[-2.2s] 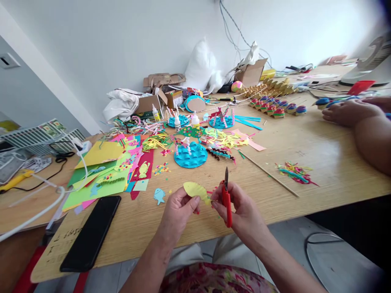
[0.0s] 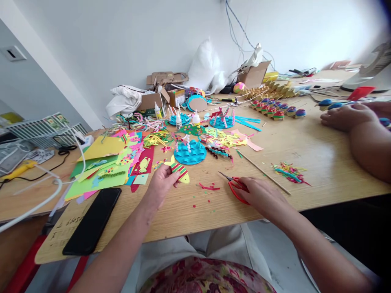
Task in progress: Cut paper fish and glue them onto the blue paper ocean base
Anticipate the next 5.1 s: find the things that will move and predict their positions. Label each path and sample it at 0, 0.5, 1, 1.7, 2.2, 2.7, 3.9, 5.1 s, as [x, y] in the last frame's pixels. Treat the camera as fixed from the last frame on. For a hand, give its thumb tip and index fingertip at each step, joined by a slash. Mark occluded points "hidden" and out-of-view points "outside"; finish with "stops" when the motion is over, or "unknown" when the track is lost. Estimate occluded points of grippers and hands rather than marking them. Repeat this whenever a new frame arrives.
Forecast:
yellow striped paper fish: [180, 172] [184, 174] [186, 194] [187, 199] stops
red-handled scissors: [235, 186] [234, 166] stops
red paper strip: [209, 187] [209, 187] [213, 181] [200, 181] hidden hidden hidden hidden
left hand: [182, 172]/[179, 171] [186, 172]/[185, 167] [186, 191]/[191, 180] [196, 185]/[200, 188] [156, 147]/[160, 147] [149, 136]/[151, 138] [191, 187]/[192, 190] [178, 188]/[183, 188]
right hand: [235, 186]/[238, 189] [231, 187]/[221, 184] [222, 183]/[220, 189] [209, 181]/[209, 188] [210, 181]/[209, 187] [241, 192]/[237, 185] [243, 181]/[246, 187] [238, 147]/[238, 153]

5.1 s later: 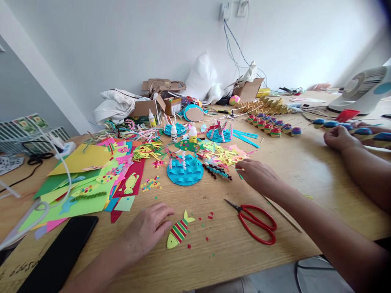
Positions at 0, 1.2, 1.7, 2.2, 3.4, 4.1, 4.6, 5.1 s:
yellow striped paper fish: [179, 232] [179, 232] [171, 200] [163, 193] stops
red-handled scissors: [252, 219] [252, 219] [252, 219] [252, 219] [235, 197] [229, 196] stops
small red and green paper scraps: [206, 226] [206, 226] [206, 226] [193, 246] [214, 234] [214, 234] [218, 231] [218, 230]
left hand: [169, 220]/[176, 218] [157, 189]/[159, 185] [168, 201]/[170, 201] [162, 194]/[162, 193] stops
right hand: [239, 169]/[238, 175] [190, 214]/[188, 216] [190, 198]/[188, 198] [198, 241]/[198, 215] [242, 199]/[233, 194] [248, 209]/[242, 208] outside/[178, 246] [203, 248]/[196, 220]

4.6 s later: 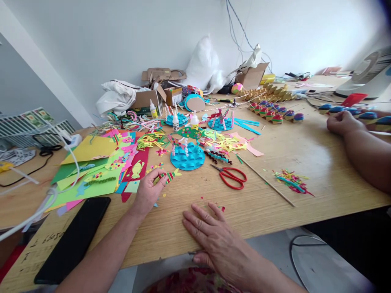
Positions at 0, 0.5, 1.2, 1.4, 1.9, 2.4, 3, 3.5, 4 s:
right hand: [197, 256]/[184, 218] [205, 220]/[199, 198] [226, 222]/[218, 200] [220, 232]/[215, 201] [223, 246]/[209, 218] [221, 236]/[215, 204] [215, 203]/[212, 204] [215, 201]/[214, 206] [265, 175]/[262, 179]

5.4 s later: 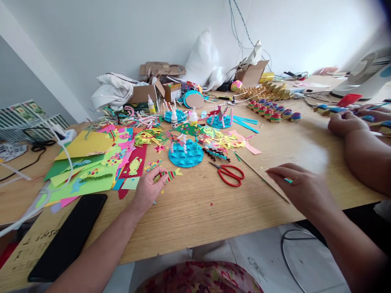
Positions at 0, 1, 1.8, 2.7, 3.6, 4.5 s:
right hand: [268, 175]/[262, 177] [226, 220]/[207, 212] [217, 207]/[214, 210] [285, 170]/[281, 176] [263, 176]/[258, 180] [281, 171]/[279, 175]

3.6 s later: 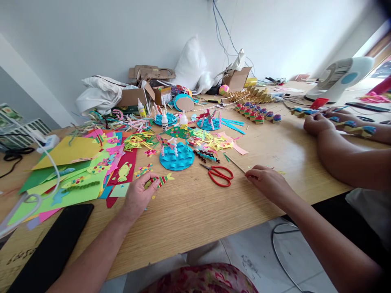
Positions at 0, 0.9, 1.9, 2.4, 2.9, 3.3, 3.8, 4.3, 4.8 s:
yellow striped paper fish: [161, 181] [161, 181] [157, 178] [156, 179] [162, 180] [167, 184] [168, 181] [168, 181] [174, 185]
left hand: [159, 181]/[159, 182] [159, 181]/[159, 183] [157, 177]/[158, 178] [157, 175]/[159, 175] [160, 182]/[158, 180] [163, 186]/[165, 187] [165, 183]/[165, 182] [163, 177]/[163, 180] [162, 183]/[170, 181]
right hand: [251, 175]/[246, 179] [266, 170]/[264, 174] [209, 206]/[208, 213] unknown

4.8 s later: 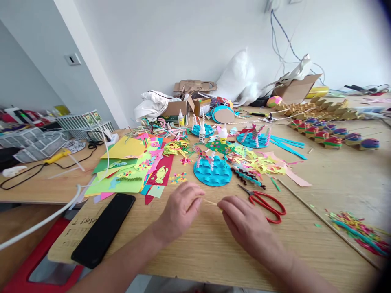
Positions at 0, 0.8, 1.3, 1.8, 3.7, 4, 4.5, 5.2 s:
yellow striped paper fish: [210, 202] [211, 227] [211, 216] [210, 228] stops
large glue bottle with yellow label: [223, 135] [223, 135] [219, 135] [255, 117] [275, 204] [253, 206] [234, 207] [257, 200]
left hand: [198, 196]/[206, 196] [207, 224]/[210, 229] [215, 222]/[209, 228] [203, 220]/[215, 222] [189, 230]/[200, 234] [186, 229]/[202, 228] [199, 235]/[210, 232] [206, 244]/[211, 224]
right hand: [223, 209]/[218, 211] [231, 146]/[233, 140] [220, 143]/[222, 140] [250, 128]/[258, 120] [269, 203]/[263, 208] [247, 211]/[246, 207] [227, 219]/[226, 205] [253, 200]/[250, 187]

